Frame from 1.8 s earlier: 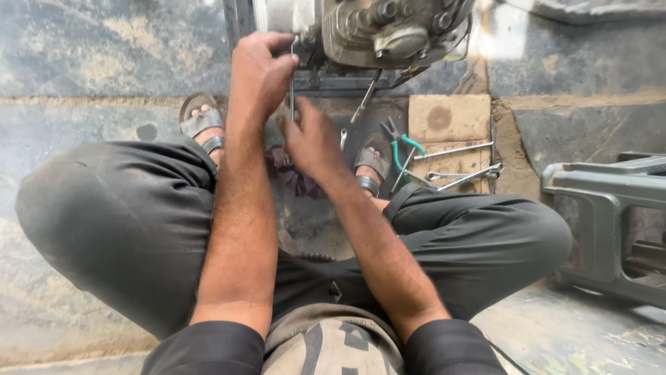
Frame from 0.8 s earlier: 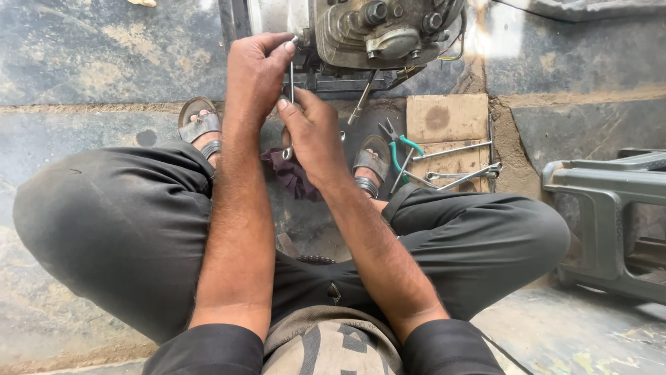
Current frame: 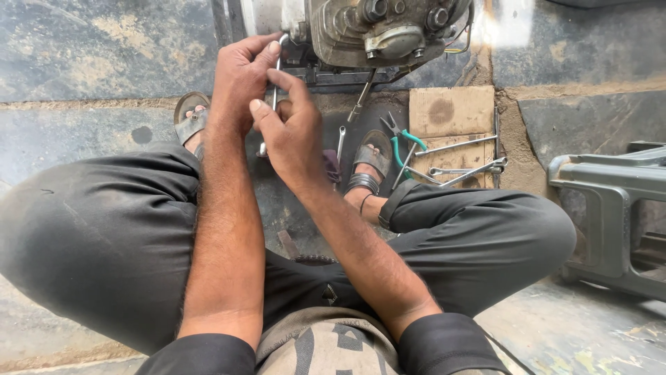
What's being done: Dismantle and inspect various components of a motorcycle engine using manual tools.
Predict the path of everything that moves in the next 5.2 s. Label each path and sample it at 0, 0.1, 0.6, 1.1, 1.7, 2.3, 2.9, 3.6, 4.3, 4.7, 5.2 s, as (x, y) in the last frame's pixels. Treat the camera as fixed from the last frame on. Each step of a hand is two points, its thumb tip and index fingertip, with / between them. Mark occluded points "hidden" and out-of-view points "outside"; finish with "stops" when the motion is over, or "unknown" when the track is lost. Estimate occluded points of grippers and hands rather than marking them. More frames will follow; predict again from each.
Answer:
slim steel ring spanner: (274, 96) (275, 93) (276, 100) (280, 94) (274, 121) (278, 108) (374, 179) (390, 207) (411, 167) (607, 148) (555, 139)
offset steel ring spanner: (339, 154) (339, 154) (339, 154) (339, 154) (339, 154) (339, 154) (339, 154) (339, 154) (339, 154) (339, 154) (347, 175)
left hand: (278, 44)/(284, 33) (279, 46)/(286, 31) (290, 62)/(291, 37) (288, 66)/(290, 40) (280, 55)/(279, 32) (278, 52)/(272, 31) (275, 109)/(273, 103) (343, 173)/(333, 180) (303, 117)/(318, 132) (341, 164)/(332, 160) (349, 166)/(337, 155)
right hand: (257, 104)/(270, 73) (262, 104)/(269, 77) (278, 104)/(286, 90) (281, 104)/(285, 114) (269, 117)/(277, 118) (269, 116)/(272, 112) (376, 158)/(370, 156) (364, 179)/(358, 177) (399, 149)/(390, 144) (564, 139)/(561, 121) (526, 150)/(518, 138)

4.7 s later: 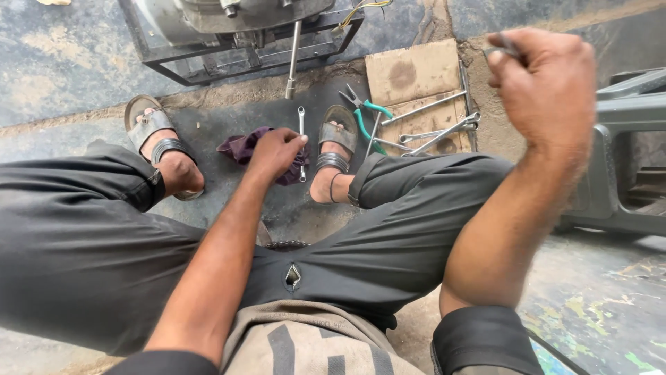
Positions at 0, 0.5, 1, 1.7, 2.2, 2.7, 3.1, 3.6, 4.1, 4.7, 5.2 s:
slim steel ring spanner: (505, 47) (482, 72) (406, 104) (397, 94) (385, 81) stops
offset steel ring spanner: (302, 144) (314, 152) (316, 142) (367, 117) (303, 169) (286, 95) (273, 104) (274, 98) (277, 98) (286, 119) (297, 110)
left hand: (304, 139)/(297, 138) (324, 142)/(311, 135) (315, 136)/(310, 130) (338, 147)/(354, 115) (335, 206)/(349, 182) (288, 121)/(284, 113) (257, 83)/(259, 83) (249, 89)/(249, 66) (253, 91)/(243, 68) (264, 99)/(252, 73) (265, 99)/(260, 79)
right hand: (492, 56)/(486, 38) (485, 85)/(477, 74) (402, 124)/(404, 110) (376, 110)/(379, 86) (302, 164)/(303, 161) (312, 117)/(294, 98) (306, 120)/(294, 107) (302, 102)/(302, 94) (306, 107)/(304, 94) (305, 136)/(305, 118) (301, 123)/(307, 110)

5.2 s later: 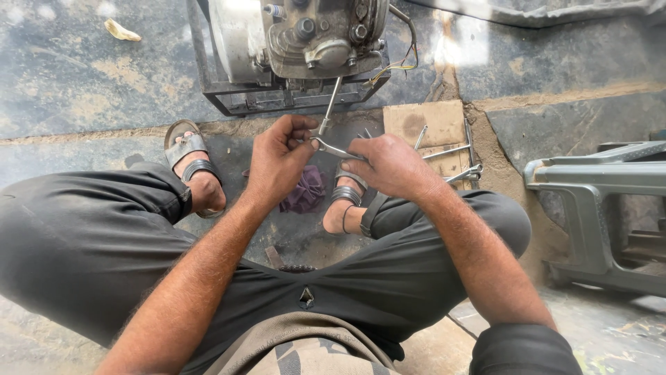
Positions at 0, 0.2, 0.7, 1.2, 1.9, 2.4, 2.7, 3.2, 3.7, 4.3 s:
offset steel ring spanner: (356, 158) (356, 158) (356, 155) (359, 153) (364, 146) (363, 147) (358, 156) (352, 155) (351, 163) (342, 151)
left hand: (315, 144)/(314, 127) (314, 144)/(313, 127) (313, 144)/(313, 130) (317, 143)/(314, 133) (325, 141)/(319, 130) (334, 141)/(319, 149) (336, 142)/(323, 155) (346, 158)/(331, 166) (339, 172)/(340, 161) (265, 115)/(271, 105)
right hand: (344, 168)/(349, 157) (345, 167)/(352, 158) (343, 165)/(353, 151) (345, 165)/(357, 153) (359, 155)/(373, 148) (361, 156)/(371, 149) (355, 164)/(361, 154) (352, 164)/(356, 165) (359, 169)/(355, 163) (355, 177)/(365, 168)

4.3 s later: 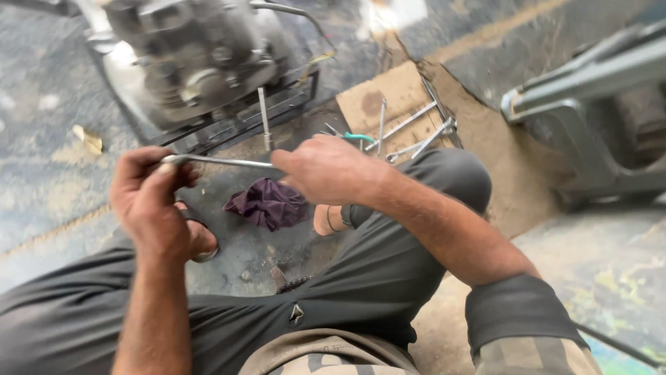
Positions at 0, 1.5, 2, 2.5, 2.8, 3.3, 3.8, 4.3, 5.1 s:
offset steel ring spanner: (260, 165) (310, 132) (292, 132) (306, 74) (329, 51) (321, 91) (304, 91) (295, 119) (288, 115)
left hand: (164, 166)/(165, 154) (192, 120)/(69, 34) (201, 110)/(63, 20) (196, 111)/(65, 28) (194, 112)/(65, 32) (192, 115)/(75, 39) (191, 120)/(61, 39) (194, 114)/(58, 29) (191, 115)/(52, 36)
right hand: (286, 184)/(295, 170) (329, 158)/(318, 129) (298, 159)/(300, 145) (304, 109)/(307, 116) (324, 70)/(316, 69) (325, 92)/(301, 82) (303, 97)/(288, 54) (289, 118)/(268, 65) (283, 118)/(262, 59)

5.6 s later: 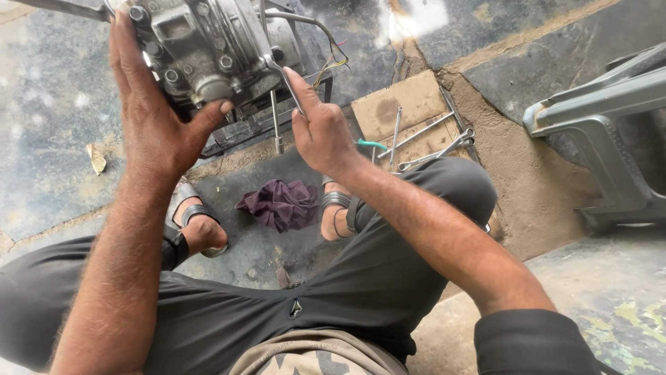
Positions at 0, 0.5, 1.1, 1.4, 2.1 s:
offset steel ring spanner: (303, 112) (372, 61) (367, 103) (408, 82) (281, 76)
left hand: (227, 115)/(122, 36) (226, 115)/(123, 31) (210, 125)/(130, 65) (225, 116)/(160, 65) (228, 126)/(136, 68)
right hand: (296, 110)/(291, 63) (363, 60)/(359, 60) (368, 98)/(355, 75) (398, 89)/(387, 80) (273, 71)/(278, 82)

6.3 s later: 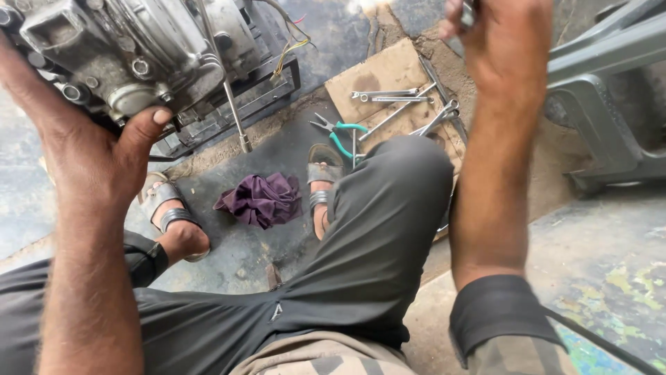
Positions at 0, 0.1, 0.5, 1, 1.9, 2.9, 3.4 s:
long steel ring spanner: (466, 16) (427, 38) (272, 126) (250, 108) (284, 113) (249, 123) (243, 115)
left hand: (162, 136)/(16, 74) (163, 131)/(10, 78) (150, 131)/outside (153, 131)/outside (172, 119)/outside stops

